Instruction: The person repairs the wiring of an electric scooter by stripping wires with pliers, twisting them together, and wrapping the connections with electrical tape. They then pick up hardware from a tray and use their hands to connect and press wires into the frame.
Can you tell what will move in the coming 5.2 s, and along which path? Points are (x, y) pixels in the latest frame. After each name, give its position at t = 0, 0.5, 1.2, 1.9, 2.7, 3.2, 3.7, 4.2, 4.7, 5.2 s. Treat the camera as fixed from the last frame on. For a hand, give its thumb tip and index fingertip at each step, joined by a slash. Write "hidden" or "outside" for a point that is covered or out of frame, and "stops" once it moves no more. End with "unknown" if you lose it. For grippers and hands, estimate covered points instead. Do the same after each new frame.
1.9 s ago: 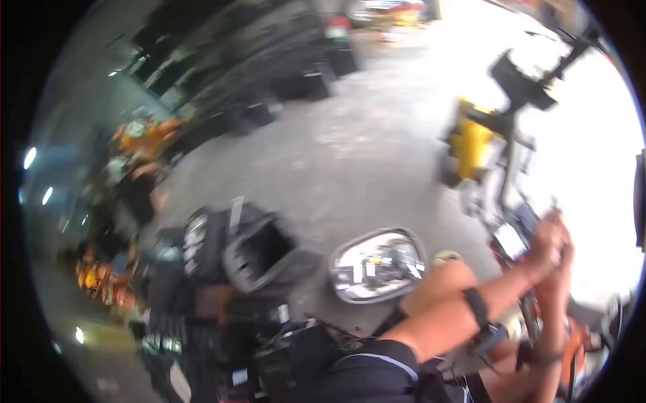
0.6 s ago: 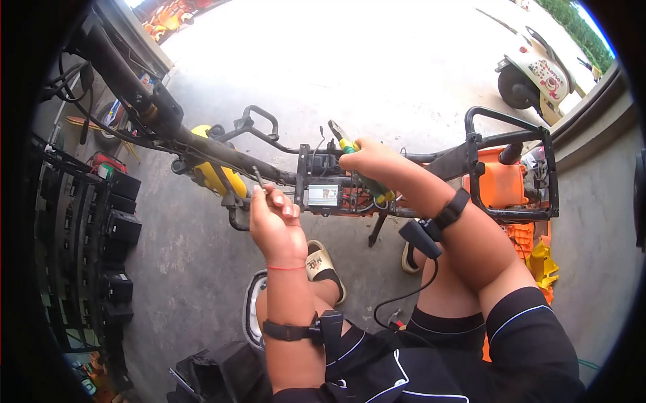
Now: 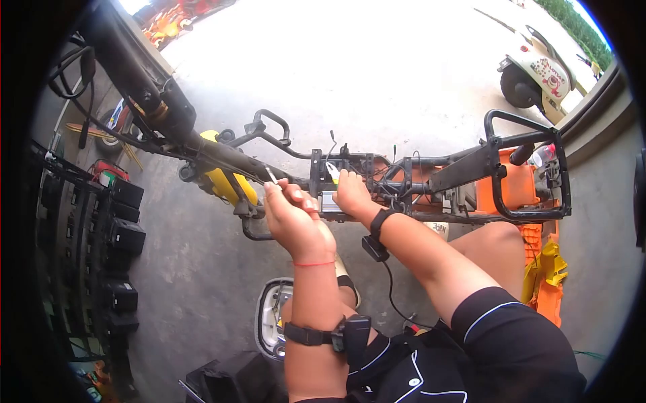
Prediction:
green and yellow pliers: (336, 176) (339, 185) (343, 198) stops
short dark metal driver bit: (273, 176) (292, 165) (367, 141) (372, 149) (371, 152) (367, 165) (338, 155) (296, 142) (325, 138) (321, 149)
left hand: (264, 184)/(282, 184) (286, 174)/(303, 177) (329, 185)/(338, 183) (340, 180)/(336, 166) (356, 183)/(353, 166) (286, 177)/(276, 166) (311, 165)/(308, 162) (302, 161)/(304, 161) (305, 154)/(309, 150) (310, 158)/(313, 155)
right hand: (338, 191)/(344, 177) (330, 181)/(337, 173) (370, 147)/(364, 159) (377, 152)/(372, 151) (373, 153)/(369, 147) (369, 167)/(369, 164) (364, 167)/(366, 167) (305, 132)/(306, 139) (332, 135)/(331, 140) (327, 133)/(330, 141)

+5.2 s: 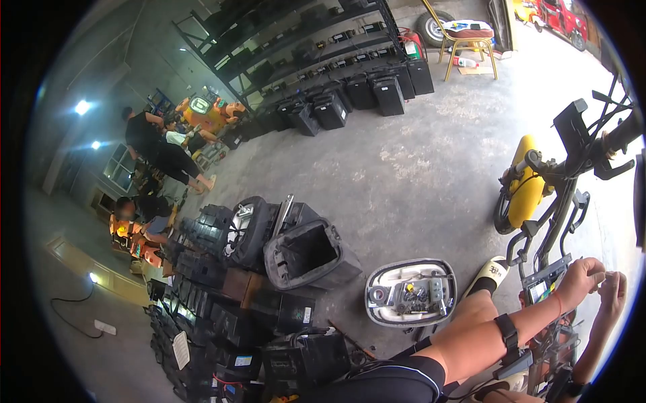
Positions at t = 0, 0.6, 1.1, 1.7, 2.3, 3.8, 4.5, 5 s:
left hand: (601, 275)/(601, 274) (607, 268)/(606, 265) (608, 274)/(610, 265) (603, 271)/(609, 264) (602, 270)/(605, 267) (603, 318)/(600, 318) (591, 337)/(592, 338) (594, 322)/(591, 324)
right hand: (613, 276)/(609, 280) (615, 278)/(609, 277) (615, 287)/(620, 286) (615, 287)/(621, 287) (612, 293)/(616, 285) (422, 332)/(422, 337) (429, 318)/(428, 320) (483, 323)/(487, 320)

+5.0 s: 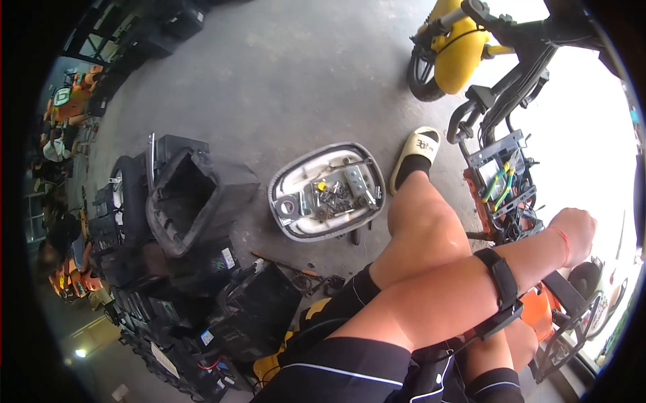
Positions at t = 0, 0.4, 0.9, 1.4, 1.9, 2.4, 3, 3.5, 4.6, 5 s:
left hand: (583, 245)/(577, 243) (566, 229)/(569, 223) (568, 257)/(572, 248) (586, 303)/(592, 286) (328, 227)/(329, 220) (337, 217)/(332, 214) (330, 217)/(325, 216) (321, 223)/(315, 222) (314, 228)/(307, 228) (317, 230)/(309, 229)
right hand: (433, 226)/(436, 220) (538, 250)/(545, 235) (568, 252)/(559, 249) (561, 258)/(557, 256) (553, 270)/(545, 276) (550, 268)/(542, 275) (547, 271)/(540, 276) (546, 273)/(540, 277) (537, 275)/(533, 278) (539, 276)/(534, 278)

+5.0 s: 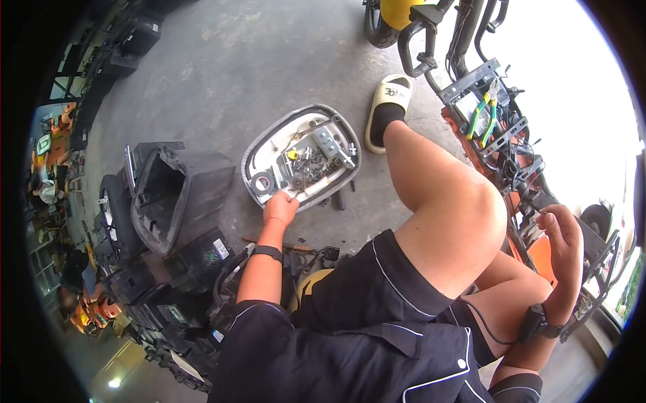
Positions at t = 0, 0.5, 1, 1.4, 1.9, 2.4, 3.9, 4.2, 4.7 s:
left hand: (295, 201)/(288, 201) (289, 199)/(289, 199) (293, 199)/(293, 194) (294, 200)/(293, 192) (294, 194)/(289, 190) (296, 192)/(292, 192) (291, 191)/(293, 193) (296, 187)/(296, 189) (298, 188)/(298, 190)
right hand: (548, 213)/(543, 217) (544, 209)/(540, 212) (539, 203)/(535, 206) (537, 202)/(533, 204) (532, 203)/(529, 205) (528, 210)/(526, 210) (526, 219)/(521, 222) (529, 209)/(521, 202) (528, 206)/(520, 199)

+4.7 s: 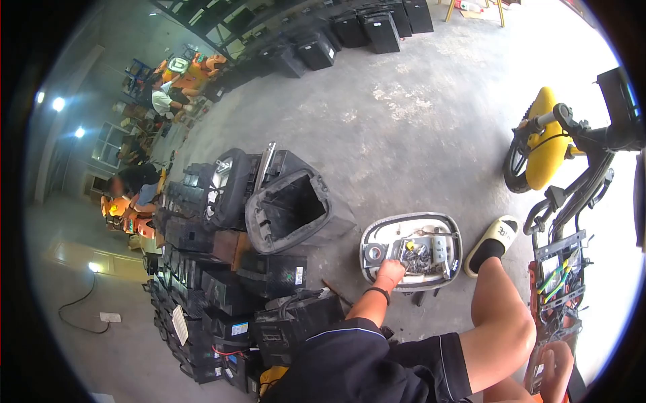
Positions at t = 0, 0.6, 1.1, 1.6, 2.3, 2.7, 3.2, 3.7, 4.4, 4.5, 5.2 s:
left hand: (397, 271)/(395, 272) (395, 274)/(393, 274) (396, 274)/(394, 274) (396, 275)/(393, 273) (385, 275)/(380, 274) (486, 278)/(492, 273) unknown
right hand: (552, 350)/(549, 345) (553, 349)/(550, 345) (554, 349)/(551, 344) (553, 351)/(550, 345) (556, 354)/(556, 350) (563, 336)/(569, 327) unknown

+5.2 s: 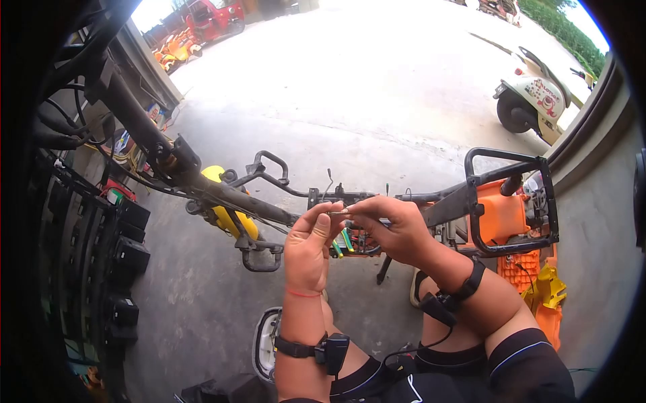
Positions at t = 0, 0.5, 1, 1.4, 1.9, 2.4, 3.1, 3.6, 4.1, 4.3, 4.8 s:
short dark metal driver bit: (346, 212) (349, 215) (361, 218) (364, 220) (361, 222) (360, 224) (362, 200) (358, 201) (362, 206) (358, 206) (356, 207)
long thin silver screw: (337, 213) (340, 217) (350, 219) (353, 220) (351, 222) (352, 224) (354, 201) (354, 204) (359, 210) (355, 210) (353, 209)
left hand: (323, 214)/(331, 205) (327, 217)/(332, 210) (336, 218)/(341, 212) (342, 221)/(343, 214) (339, 223)/(342, 216) (344, 223)/(348, 219) (349, 201)/(348, 196) (351, 205)/(352, 203) (354, 216)/(357, 213) (350, 216)/(353, 211) (349, 211)/(354, 211)
right hand: (358, 220)/(354, 209) (360, 221)/(357, 213) (370, 225)/(374, 223) (372, 226)/(383, 228) (376, 228)/(378, 229) (366, 220)/(373, 235) (364, 200)/(367, 208) (359, 199)/(367, 199) (365, 208)/(371, 209) (361, 208)/(368, 210) (359, 206)/(365, 206)

